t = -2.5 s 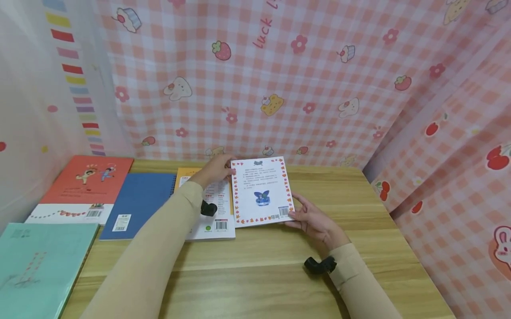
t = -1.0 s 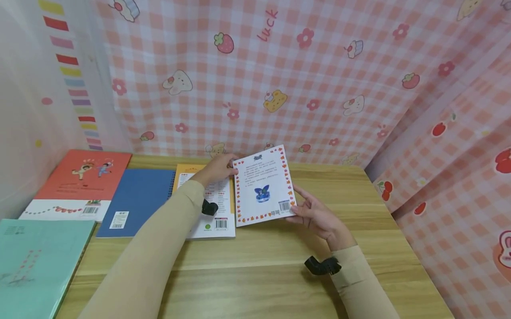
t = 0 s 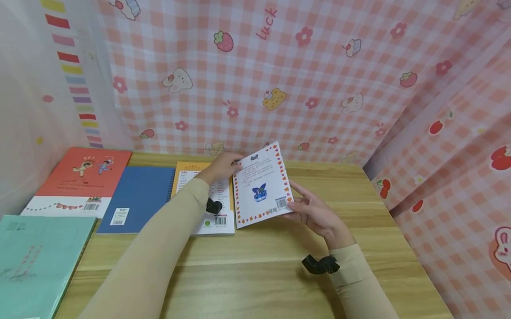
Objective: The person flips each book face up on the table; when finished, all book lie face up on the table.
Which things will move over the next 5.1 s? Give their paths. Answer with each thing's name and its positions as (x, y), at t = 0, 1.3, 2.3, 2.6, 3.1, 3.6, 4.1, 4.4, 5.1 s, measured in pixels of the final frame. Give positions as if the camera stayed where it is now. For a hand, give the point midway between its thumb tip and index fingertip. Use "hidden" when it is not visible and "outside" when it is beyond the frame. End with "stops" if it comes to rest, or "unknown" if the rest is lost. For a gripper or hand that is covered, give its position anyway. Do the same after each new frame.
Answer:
white book with blue butterfly and red leaf border: (260, 185) (266, 182) stops
left hand: (245, 163) (242, 168) (242, 164) (242, 164) (245, 164) (245, 164) (248, 163) (248, 158) (248, 141)

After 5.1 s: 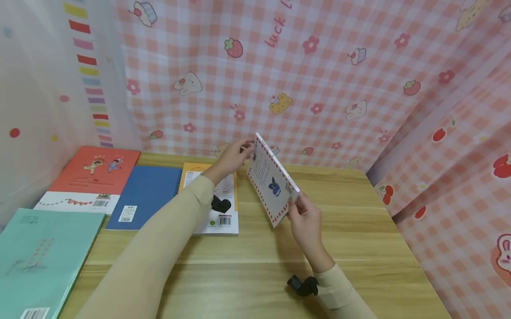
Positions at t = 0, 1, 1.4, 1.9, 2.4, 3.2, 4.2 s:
left hand: (254, 143) (260, 140) (260, 143) (256, 145) (251, 147) (245, 148) (240, 146)
right hand: (286, 192) (283, 194) (279, 196) (273, 198) (268, 203) (272, 201) (288, 195)

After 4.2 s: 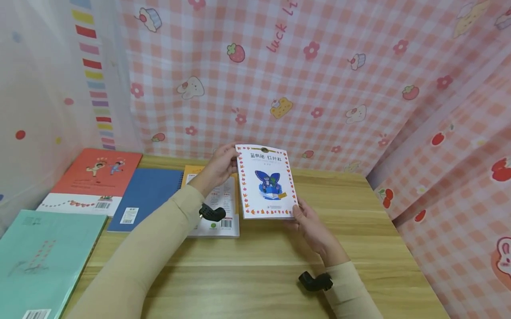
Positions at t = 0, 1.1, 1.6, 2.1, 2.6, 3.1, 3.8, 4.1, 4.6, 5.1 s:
white book with blue butterfly and red leaf border: (267, 182) (266, 184) (266, 189) (267, 195) (268, 198) (270, 202) (269, 204) stops
left hand: (241, 149) (240, 152) (241, 157) (242, 165) (244, 169) (244, 172) (246, 177) (243, 175) (214, 176) (188, 197)
right hand: (289, 198) (293, 200) (292, 204) (292, 208) (294, 208) (295, 210) stops

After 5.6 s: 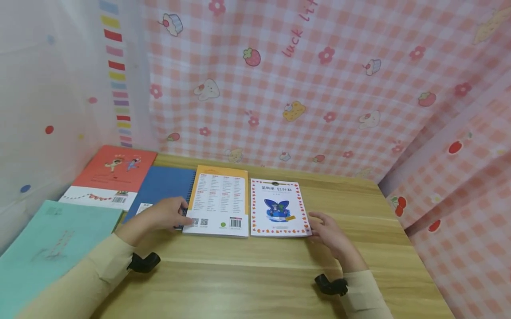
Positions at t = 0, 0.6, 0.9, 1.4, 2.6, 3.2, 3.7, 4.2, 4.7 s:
right hand: (305, 215) (304, 214) (304, 206) (270, 187) (245, 174) (244, 168) (245, 165) (242, 172) (246, 173)

